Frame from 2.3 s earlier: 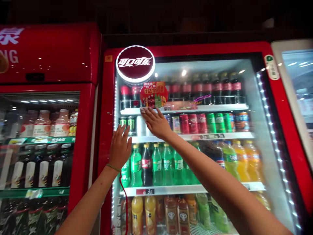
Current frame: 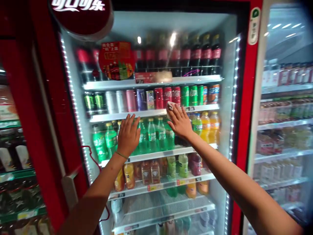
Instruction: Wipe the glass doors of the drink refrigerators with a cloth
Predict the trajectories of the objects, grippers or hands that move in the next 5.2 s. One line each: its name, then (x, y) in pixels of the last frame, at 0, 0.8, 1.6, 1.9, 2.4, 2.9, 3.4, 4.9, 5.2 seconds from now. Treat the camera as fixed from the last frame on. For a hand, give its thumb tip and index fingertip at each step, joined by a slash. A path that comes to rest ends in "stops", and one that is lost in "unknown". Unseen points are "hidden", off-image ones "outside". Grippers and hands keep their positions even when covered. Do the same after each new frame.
small white cloth: (170, 106) (225, 97) (57, 111) (50, 74) (68, 123) (162, 70) (244, 83) (99, 67) (171, 61)
left hand: (139, 129)/(140, 118) (159, 126)/(160, 116) (56, 120)/(52, 108) (53, 119)/(48, 105) (55, 121)/(51, 108) (114, 114)/(113, 102) (180, 108)/(183, 97) (91, 114)/(88, 102) (137, 109)/(137, 97)
right hand: (166, 122)/(166, 108) (211, 108)/(219, 98) (67, 126)/(54, 112) (59, 91)/(44, 74) (80, 137)/(58, 129) (160, 85)/(160, 71) (235, 91)/(238, 83) (102, 82)/(96, 67) (168, 76)/(168, 62)

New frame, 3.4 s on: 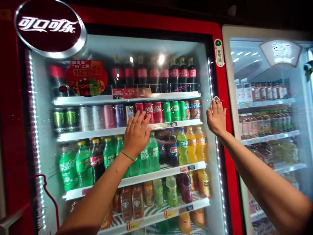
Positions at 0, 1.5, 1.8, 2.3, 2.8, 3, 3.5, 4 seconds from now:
small white cloth: (216, 101) (54, 84) (138, 80) (219, 89) (141, 98) (83, 102) outside (119, 107)
left hand: (149, 128)/(151, 116) (38, 137)/(34, 122) (100, 129)/(99, 116) (154, 125)/(155, 114) (100, 132)/(102, 119) (49, 140)/(52, 125) outside (85, 142)/(86, 128)
right hand: (208, 109)/(211, 100) (57, 100)/(52, 84) (136, 94)/(136, 80) (213, 99)/(215, 89) (135, 114)/(139, 97) (80, 121)/(81, 100) outside (116, 125)/(116, 108)

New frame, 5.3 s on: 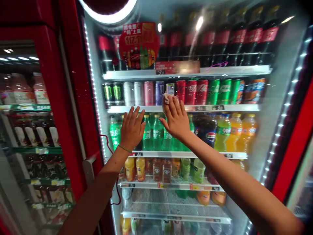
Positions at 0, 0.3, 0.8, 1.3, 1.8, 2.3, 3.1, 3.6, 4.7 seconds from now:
small white cloth: (166, 99) (106, 112) (101, 127) (202, 106) (312, 112) (197, 118) (95, 157) (89, 147) (173, 137)
left hand: (143, 123)/(145, 111) (99, 127)/(99, 115) (94, 131)/(94, 119) (168, 126)/(172, 113) (197, 133)/(203, 121) (150, 137)/(152, 126) (88, 155)/(89, 143) (84, 158)/(84, 145) (142, 152)/(143, 142)
right hand: (159, 119)/(163, 99) (105, 133)/(101, 114) (106, 143)/(97, 129) (195, 125)/(199, 108) (286, 123)/(305, 111) (183, 133)/(194, 119) (107, 160)/(89, 157) (101, 153)/(83, 150) (179, 144)/(172, 137)

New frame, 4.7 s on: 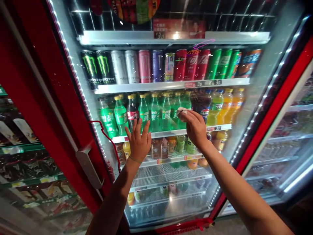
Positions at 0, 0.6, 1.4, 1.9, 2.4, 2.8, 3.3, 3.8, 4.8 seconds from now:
small white cloth: (181, 112) (177, 109) (187, 122) (219, 110) (255, 103) (269, 98) (250, 93) (263, 89) (300, 88)
left hand: (148, 133)/(149, 122) (150, 132)/(151, 122) (152, 132)/(153, 122) (167, 128)/(172, 117) (214, 121)/(221, 110) (212, 120)/(225, 108) (214, 120)/(224, 109) (215, 121)/(226, 109) (263, 117)/(277, 104)
right hand: (188, 119)/(181, 112) (177, 111)/(174, 108) (187, 123)/(183, 120) (218, 115)/(214, 110) (254, 107)/(253, 101) (267, 103)/(263, 99) (249, 99)/(248, 94) (263, 96)/(260, 92) (297, 97)/(301, 87)

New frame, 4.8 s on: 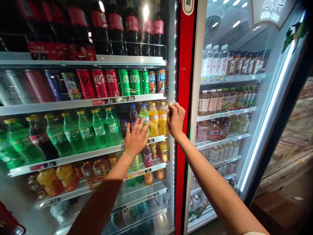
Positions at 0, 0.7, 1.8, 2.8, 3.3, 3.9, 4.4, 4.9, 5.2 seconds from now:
small white cloth: (170, 107) (159, 133) (163, 99) (159, 126) (167, 119) (169, 97) (161, 102) (156, 116) (166, 100)
right hand: (171, 115)/(169, 106) (160, 142)/(155, 133) (166, 113)/(161, 101) (159, 132)/(156, 123) (162, 128)/(161, 119) (163, 113)/(167, 100) (163, 114)/(158, 106) (157, 118)/(158, 119) (165, 102)/(166, 107)

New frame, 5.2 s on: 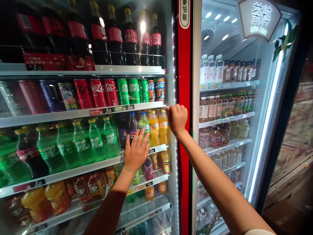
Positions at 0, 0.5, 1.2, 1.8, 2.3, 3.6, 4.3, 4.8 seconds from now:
small white cloth: (168, 109) (162, 110) (160, 132) (158, 107) (132, 107) (52, 121) (66, 121) (49, 122)
left hand: (147, 144)/(150, 132) (147, 144)/(150, 132) (143, 145)/(143, 131) (97, 133)/(92, 117) (91, 138)/(82, 121) outside outside outside
right hand: (166, 111)/(168, 115) (162, 111)/(163, 114) (159, 131)/(159, 130) (155, 109)/(156, 111) (133, 108)/(135, 110) (55, 125)/(57, 124) (61, 124)/(67, 123) (46, 127)/(52, 125)

